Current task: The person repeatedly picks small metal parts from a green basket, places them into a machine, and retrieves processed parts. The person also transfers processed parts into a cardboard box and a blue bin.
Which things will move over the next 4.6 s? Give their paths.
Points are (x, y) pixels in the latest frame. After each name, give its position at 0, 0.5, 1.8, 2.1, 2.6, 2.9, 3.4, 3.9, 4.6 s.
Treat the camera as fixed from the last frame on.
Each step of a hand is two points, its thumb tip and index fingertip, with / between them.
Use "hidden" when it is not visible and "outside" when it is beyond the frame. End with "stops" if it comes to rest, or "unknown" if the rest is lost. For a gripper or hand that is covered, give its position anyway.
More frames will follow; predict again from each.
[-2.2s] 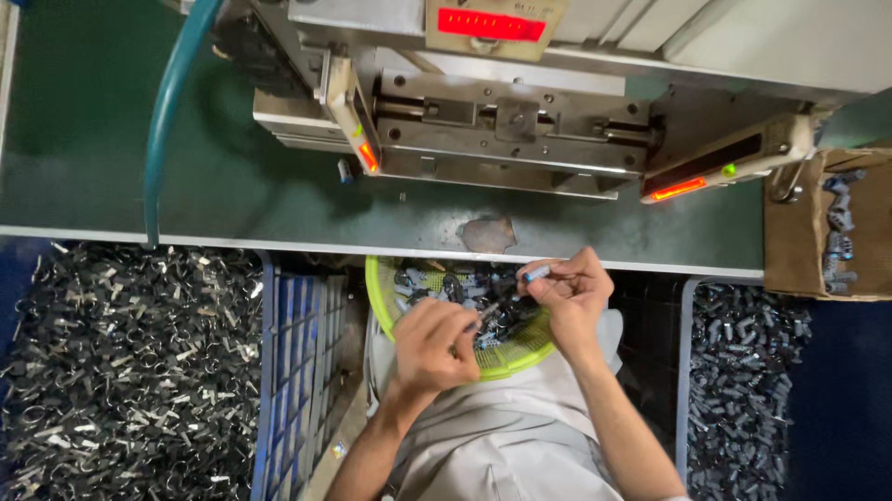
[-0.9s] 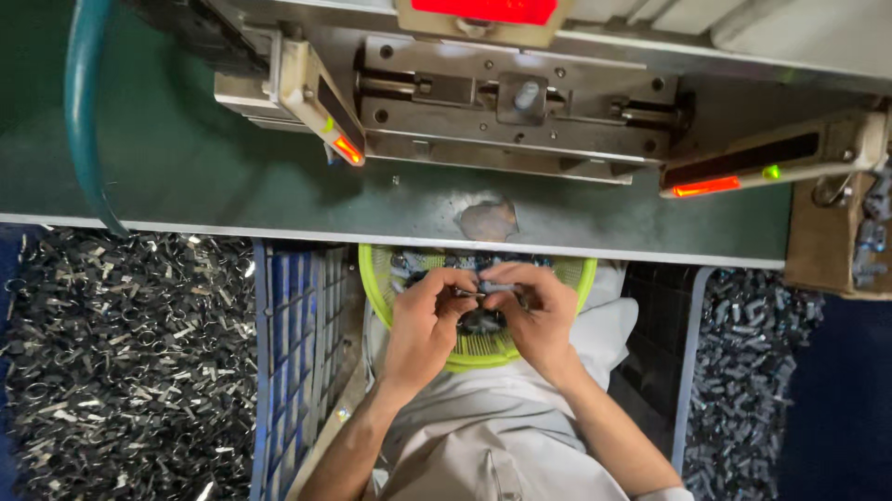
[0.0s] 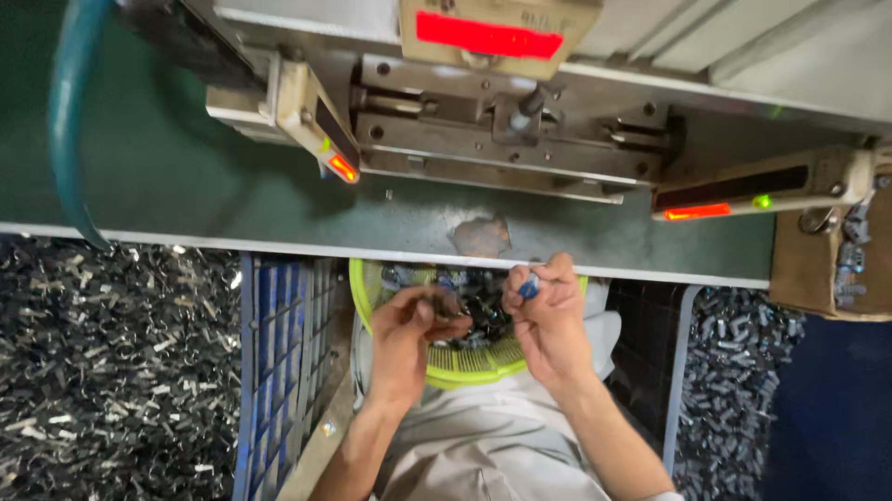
small grey and blue cylinder part: (528, 287) (525, 117) hidden hidden hidden hidden hidden hidden hidden
small grey and blue cylinder part: hidden hidden (480, 313) (561, 230) (528, 118) (528, 118) (528, 118) hidden hidden
small grey and blue cylinder part: hidden hidden hidden hidden hidden (442, 302) (471, 313) (526, 259) (525, 117)
bunch of dark metal clips: (443, 315) (449, 326) (449, 323) (418, 327) (392, 325) (410, 323) (443, 336) (403, 343) (396, 339)
left hand: (431, 297)/(448, 294) (426, 320)/(441, 333) (460, 338)/(460, 316) (442, 318)/(437, 309) (423, 311)/(408, 309) (439, 314)/(423, 294) (454, 340)/(450, 317) (436, 332)/(416, 333) (435, 329)/(408, 336)
right hand: (521, 295)/(547, 272) (549, 111)/(536, 96) (486, 316)/(499, 304) (557, 227)/(592, 225) (500, 222)/(512, 185) (478, 313)/(458, 298) (476, 322)/(497, 305) (515, 269)/(542, 262) (509, 266)/(514, 259)

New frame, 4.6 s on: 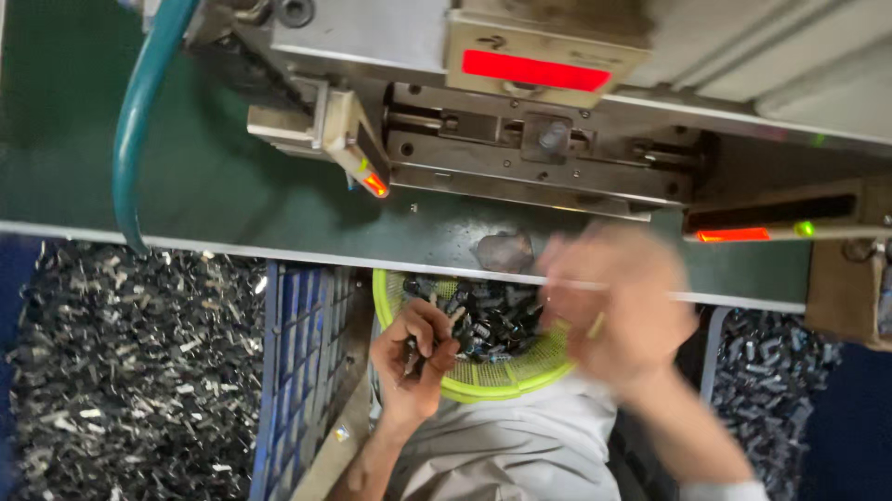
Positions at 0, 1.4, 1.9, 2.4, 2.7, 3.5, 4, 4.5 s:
small grey and blue cylinder part: hidden (527, 302) (552, 134) (542, 138) (542, 138) hidden hidden hidden
small grey and blue cylinder part: hidden hidden hidden hidden (498, 340) (547, 287) (623, 246) (538, 357)
bunch of dark metal clips: (415, 351) (404, 400) hidden hidden hidden hidden hidden hidden
left hand: (455, 342)/(428, 348) (427, 356)/(425, 344) (302, 351)/(295, 319) (483, 326)/(486, 307) (478, 360)/(509, 346) (460, 341)/(461, 332) (440, 354)/(446, 357) (510, 368)/(529, 345)
right hand: (533, 284)/(539, 277) (523, 307)/(547, 292) (570, 131)/(569, 133) (590, 305)/(594, 304) (509, 336)/(489, 329) (532, 287)/(561, 281) (595, 271)/(644, 220) (534, 353)/(550, 349)

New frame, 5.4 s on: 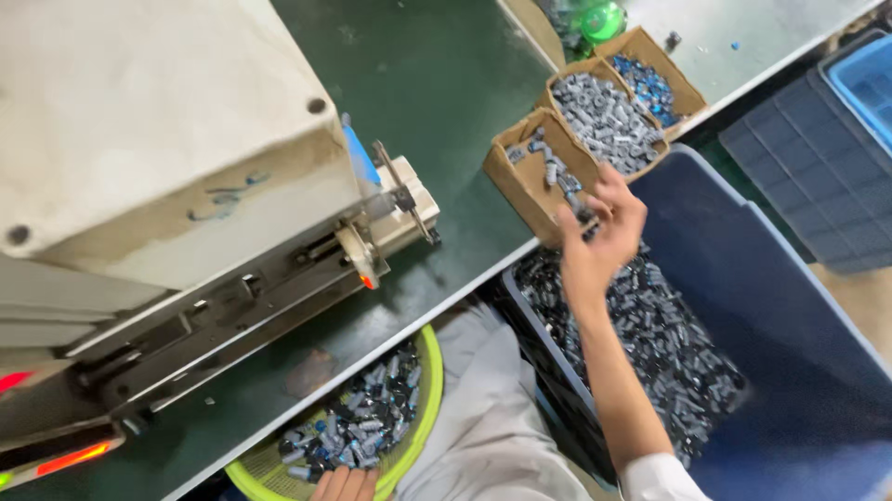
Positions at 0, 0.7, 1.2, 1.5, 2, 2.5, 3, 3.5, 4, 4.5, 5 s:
small grey and blue cylinder part: hidden (351, 416) (367, 400) (326, 347) (253, 284) (253, 288) (253, 288) hidden hidden hidden hidden
small grey and blue cylinder part: hidden hidden hidden hidden hidden (357, 427) (379, 405) (363, 351) (259, 280) stops
left hand: (399, 477)/(381, 457) (341, 429)/(324, 424) outside/(289, 496) outside/(265, 485) (367, 407)/(359, 391) (360, 437)/(337, 433) (359, 426)/(348, 423) (308, 457)/(309, 444) (313, 463)/(342, 473) (335, 436)/(321, 430) (332, 446)/(317, 443)
right hand: (556, 210)/(589, 205) (379, 395)/(369, 392) (366, 397)/(375, 383) (335, 336)/(341, 318) (281, 269)/(247, 275) (382, 412)/(353, 411) (393, 402)/(387, 393) (355, 357)/(371, 334) (279, 284)/(241, 284) (384, 413)/(365, 412) (370, 425)/(375, 402)

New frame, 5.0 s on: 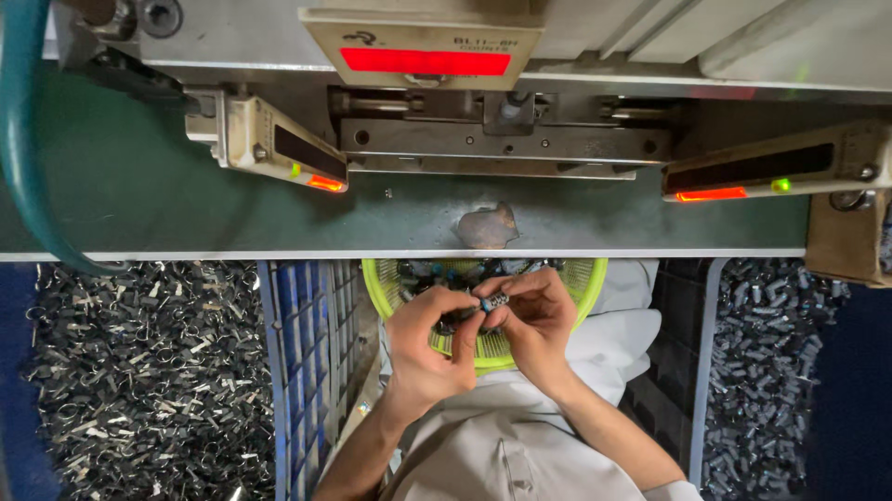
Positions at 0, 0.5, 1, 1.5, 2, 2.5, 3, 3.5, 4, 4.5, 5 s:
small grey and blue cylinder part: (493, 301) (543, 253) (508, 106) (507, 110) (507, 110) hidden hidden hidden hidden hidden hidden
small grey and blue cylinder part: hidden hidden hidden hidden (502, 310) (519, 295) (512, 108) (517, 112) (517, 112) hidden hidden
small grey and blue cylinder part: hidden hidden hidden hidden hidden hidden hidden (474, 307) (489, 299) (509, 107) (499, 116)
left hand: (475, 311)/(469, 302) (334, 324)/(318, 310) (461, 297)/(467, 278) (449, 306)/(453, 302) (492, 320)/(487, 303) (450, 354)/(457, 340) (389, 339)/(429, 341) (462, 318)/(449, 304) (443, 367)/(451, 354) (463, 318)/(469, 306) (446, 321)/(462, 301)
right hand: (495, 308)/(510, 292) (534, 257)/(577, 226) (535, 104)/(527, 99) (548, 173)/(527, 150) (517, 308)/(524, 299) (525, 287)/(533, 278) (527, 100)/(519, 90) (488, 297)/(482, 289) (500, 295)/(509, 293) (538, 120)/(531, 95) (514, 308)/(496, 298)

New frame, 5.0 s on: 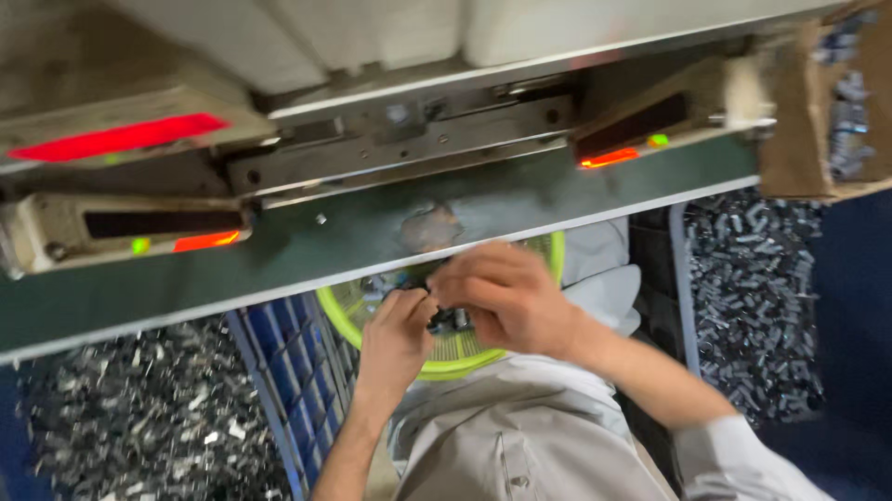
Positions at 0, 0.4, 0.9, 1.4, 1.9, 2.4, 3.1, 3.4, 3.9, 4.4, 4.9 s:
small grey and blue cylinder part: hidden hidden hidden (455, 317) (475, 294) (398, 99) (396, 108) (396, 108) (396, 108) hidden hidden
small grey and blue cylinder part: hidden hidden hidden hidden hidden hidden hidden (475, 322) (486, 301) (475, 235) (396, 86)
left hand: (420, 324)/(431, 300) (451, 331)/(437, 301) (446, 335)/(414, 310) (438, 321)/(425, 310) (406, 401)/(387, 388) (464, 311)/(455, 307) (460, 312)/(459, 298) (462, 329)/(462, 317) (470, 313)/(460, 304) (387, 330)/(406, 334) (488, 287)/(484, 279)
right hand: (471, 299)/(446, 295) (468, 308)/(452, 291) (475, 326)/(471, 283) (467, 316)/(471, 298) (477, 289)/(487, 283) (438, 110)/(408, 87) (478, 256)/(451, 243) (482, 314)/(471, 297) (496, 301)/(508, 287) (473, 243)/(492, 219) (413, 97)/(393, 95)

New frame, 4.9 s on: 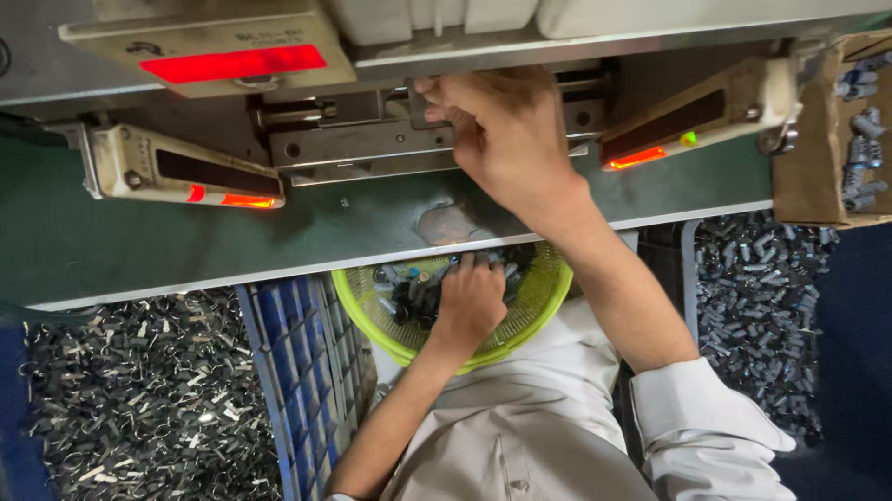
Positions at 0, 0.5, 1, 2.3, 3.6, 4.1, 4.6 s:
small grey and blue cylinder part: (432, 86) (448, 104) (448, 104) hidden hidden hidden hidden
small grey and blue cylinder part: hidden (495, 301) (505, 276) hidden hidden hidden hidden
small grey and blue cylinder part: hidden hidden hidden (465, 308) (447, 90) (435, 102) (435, 102)
left hand: (497, 292)/(494, 284) (490, 310)/(482, 297) (448, 317)/(446, 312) (455, 321)/(444, 300) (479, 296)/(472, 289) (456, 313)/(462, 304) (480, 313)/(474, 302)
right hand: (453, 94)/(436, 89) (513, 300)/(511, 284) (506, 273)/(509, 253) (488, 310)/(484, 295) (464, 81)/(461, 75) (485, 277)/(483, 252) (495, 306)/(524, 298)

